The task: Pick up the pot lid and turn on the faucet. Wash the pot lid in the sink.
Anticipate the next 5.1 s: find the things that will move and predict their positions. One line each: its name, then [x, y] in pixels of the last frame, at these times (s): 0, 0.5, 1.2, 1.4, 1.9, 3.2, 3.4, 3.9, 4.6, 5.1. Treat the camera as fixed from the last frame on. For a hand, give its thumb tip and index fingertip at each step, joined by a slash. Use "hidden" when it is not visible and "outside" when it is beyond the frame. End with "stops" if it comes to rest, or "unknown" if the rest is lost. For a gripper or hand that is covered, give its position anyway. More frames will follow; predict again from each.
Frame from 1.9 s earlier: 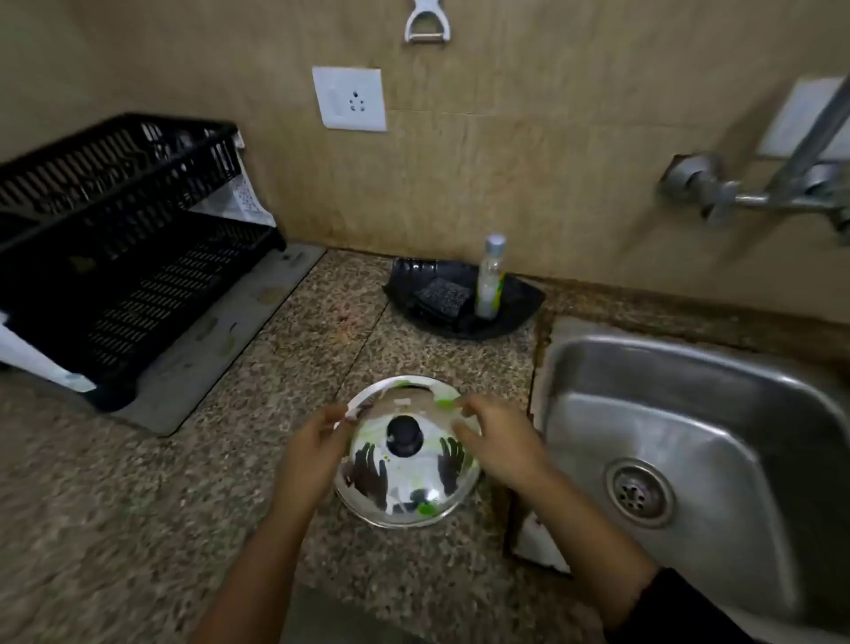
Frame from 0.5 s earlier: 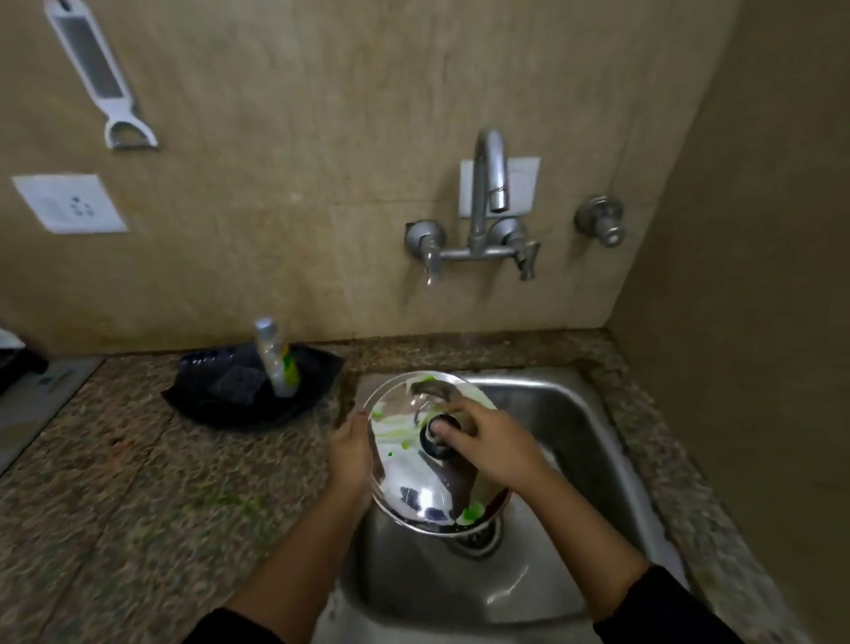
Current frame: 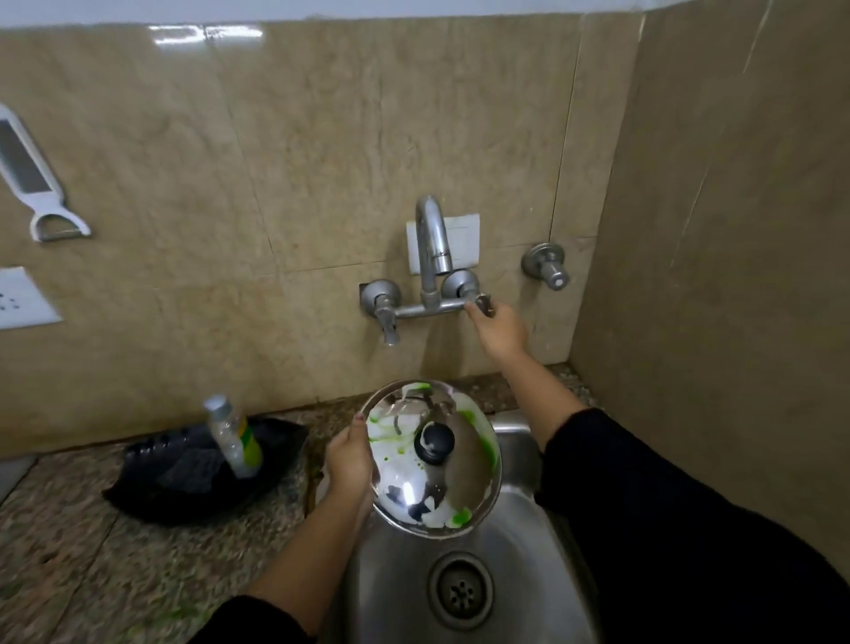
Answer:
steel pot lid with black knob: [429, 458] [439, 454] [454, 470] [454, 471] [458, 462] [415, 433] [428, 426] [445, 416] [452, 415] [452, 442]
left hand: [361, 417]/[381, 431] [374, 409]/[390, 419] [388, 412]/[407, 423] [391, 412]/[409, 424] [390, 414]/[408, 422] [350, 406]/[367, 420] [362, 400]/[381, 413] [383, 375]/[403, 400] [398, 368]/[416, 388] [395, 387]/[414, 404]
right hand: [468, 300]/[472, 314] [476, 297]/[471, 314] [405, 430]/[409, 397] [417, 422]/[427, 387] [425, 410]/[432, 378] [443, 447]/[442, 402] [452, 410]/[463, 375] [456, 367]/[452, 381] [432, 383]/[437, 352] [439, 384]/[438, 366]

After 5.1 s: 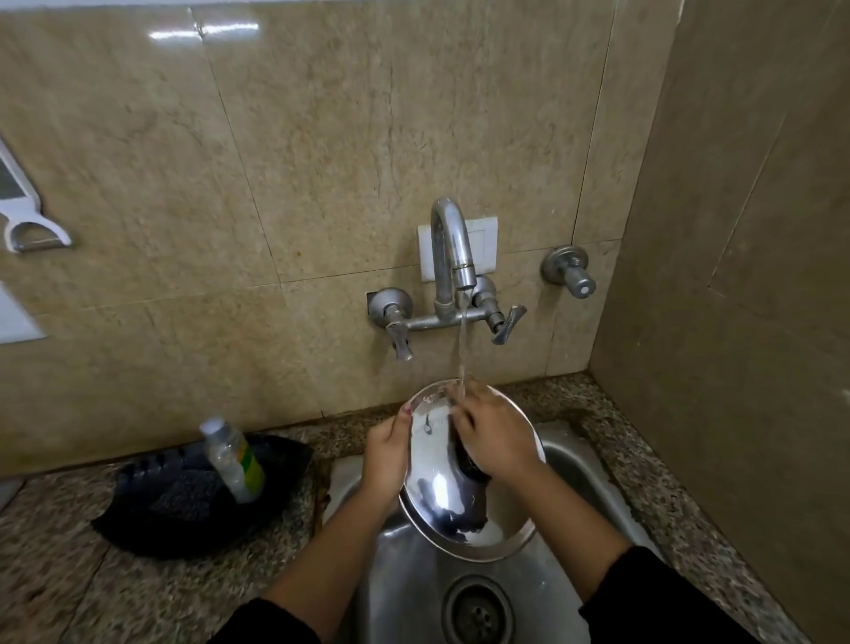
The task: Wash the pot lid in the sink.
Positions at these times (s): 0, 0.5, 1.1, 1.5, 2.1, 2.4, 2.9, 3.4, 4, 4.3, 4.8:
steel pot lid with black knob: [471, 469] [469, 454] [429, 456] [425, 465] [448, 494] [470, 484] [475, 482] [478, 489] [461, 502] [461, 509] [466, 497]
left hand: [408, 408]/[429, 427] [395, 412]/[416, 417] [357, 422]/[377, 439] [354, 439]/[371, 451] [362, 444]/[400, 456] [388, 443]/[419, 456] [403, 442]/[425, 454] [428, 461]/[434, 447] [418, 450]/[423, 443] [430, 454]/[437, 445] [432, 444]/[439, 435]
right hand: [456, 404]/[453, 383] [479, 366]/[478, 360] [463, 462]/[462, 416] [434, 548]/[414, 499] [460, 428]/[456, 419] [421, 450]/[425, 403] [417, 463]/[426, 411] [417, 431]/[401, 402] [431, 406]/[424, 399] [414, 418]/[410, 415] [412, 414]/[413, 411]

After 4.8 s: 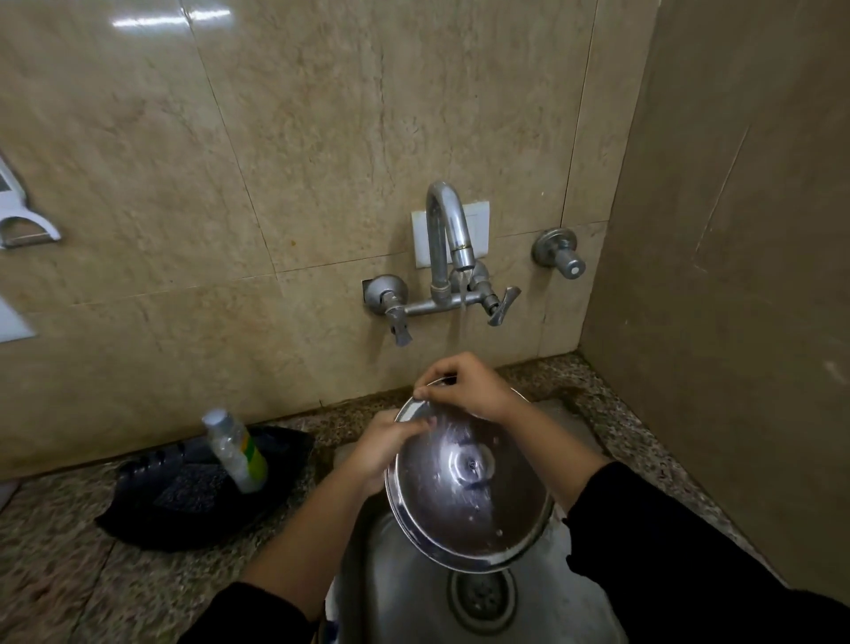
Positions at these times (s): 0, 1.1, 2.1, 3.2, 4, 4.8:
steel pot lid with black knob: [470, 473] [457, 452] [447, 441] [450, 441] [482, 457] [462, 463]
left hand: [435, 425]/[441, 416] [385, 408]/[409, 414] [377, 411]/[398, 422] [379, 406]/[400, 416] [451, 407]/[458, 399] [422, 413]/[427, 406]
right hand: [415, 396]/[414, 393] [512, 383]/[511, 383] [469, 454]/[472, 401] [468, 499]/[438, 463] [442, 375]/[444, 374] [486, 362]/[487, 390]

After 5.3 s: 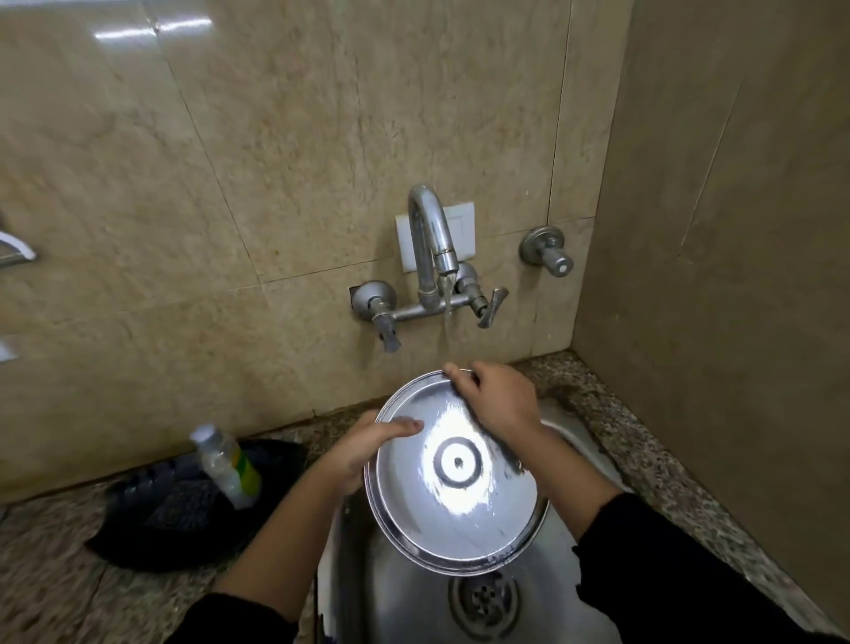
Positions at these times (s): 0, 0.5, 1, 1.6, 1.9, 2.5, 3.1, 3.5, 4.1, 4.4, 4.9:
steel pot lid with black knob: [457, 470] [459, 480] [460, 473] [450, 489] [447, 473] [423, 457] [469, 490] [452, 470] [472, 477] [461, 468] [455, 458]
left hand: [428, 424]/[422, 420] [427, 428]/[432, 418] [425, 413]/[433, 407] [421, 427]/[423, 424] [392, 428]/[401, 430] [360, 442]/[372, 441] [380, 461]/[412, 471] [376, 419]/[399, 429] [419, 422]/[430, 438] [408, 413]/[419, 430] [406, 405]/[416, 415]
right hand: [448, 363]/[476, 393] [442, 384]/[450, 396] [417, 382]/[453, 395] [401, 399]/[418, 409] [463, 381]/[467, 393] [495, 487]/[465, 450] [491, 423]/[491, 445] [467, 381]/[483, 406] [447, 383]/[467, 400] [443, 380]/[465, 393] [445, 365]/[471, 386]

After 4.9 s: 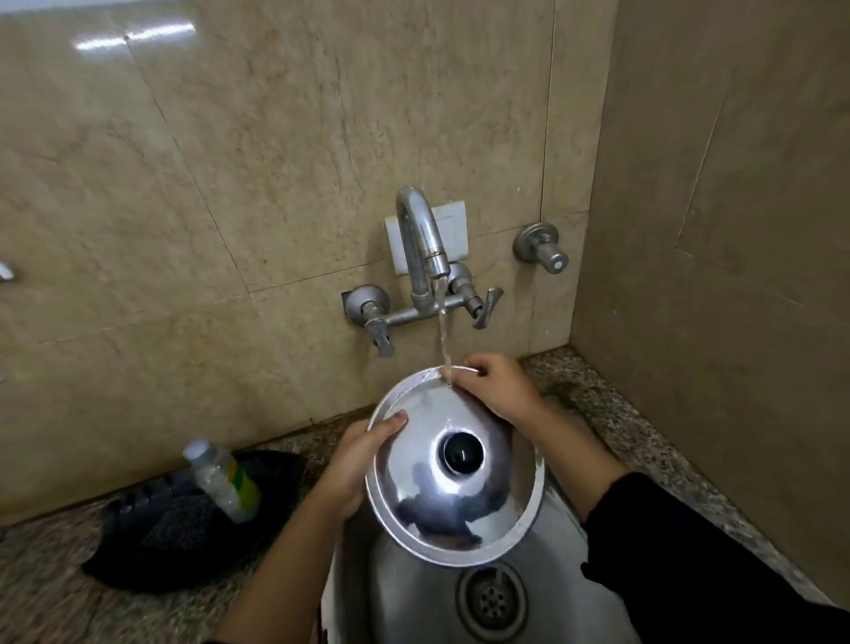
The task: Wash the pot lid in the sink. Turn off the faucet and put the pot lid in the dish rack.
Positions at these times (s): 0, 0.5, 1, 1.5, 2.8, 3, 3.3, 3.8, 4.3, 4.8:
steel pot lid with black knob: [456, 465] [417, 440] [458, 409] [439, 448] [480, 421] [456, 439] [434, 455] [444, 490] [482, 505] [78, 537]
left hand: [403, 413]/[414, 422] [350, 426]/[369, 437] [396, 393]/[413, 405] [377, 412]/[391, 430] [439, 401]/[440, 399] [414, 409]/[417, 409] [389, 420]/[394, 420] [394, 491]/[406, 477] [333, 526]/[340, 514] outside
right hand: [442, 370]/[469, 390] [466, 425]/[462, 392] [501, 404]/[503, 368] [462, 507]/[446, 454] [510, 362]/[519, 349] [475, 321]/[490, 308] [474, 320]/[482, 302] [486, 560]/[453, 508] [504, 458]/[495, 459] [168, 479]/[158, 468]

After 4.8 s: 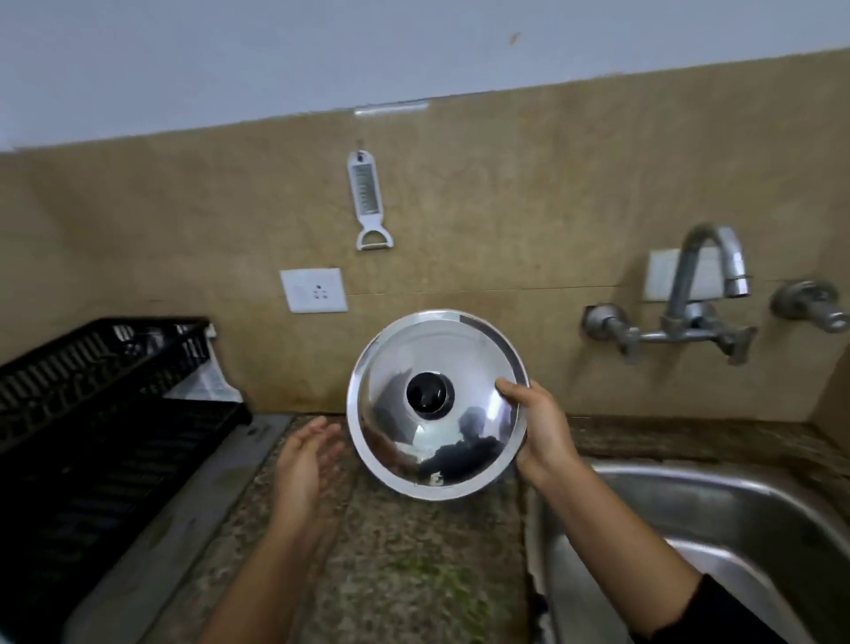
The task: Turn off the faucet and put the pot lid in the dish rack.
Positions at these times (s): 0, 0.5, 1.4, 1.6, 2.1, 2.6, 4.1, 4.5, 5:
steel pot lid with black knob: [437, 404] [337, 427] [684, 466] [692, 469] [698, 465] [696, 458] [654, 460] [648, 443] [694, 453]
left hand: [323, 427]/[329, 418] [275, 421]/[285, 406] [623, 413]/[627, 427] [630, 414]/[639, 427] [646, 410]/[652, 419] [636, 406]/[640, 414] [597, 403]/[601, 408] [574, 409]/[585, 407] [616, 480]/[615, 482]
right hand: [495, 387]/[488, 378] [403, 416]/[389, 407] [729, 343]/[737, 344] [726, 330]/[713, 354] [706, 410]/[718, 390] [680, 459]/[661, 434] [724, 352]/[732, 352] [717, 444]/[702, 447] [731, 449]/[731, 442]

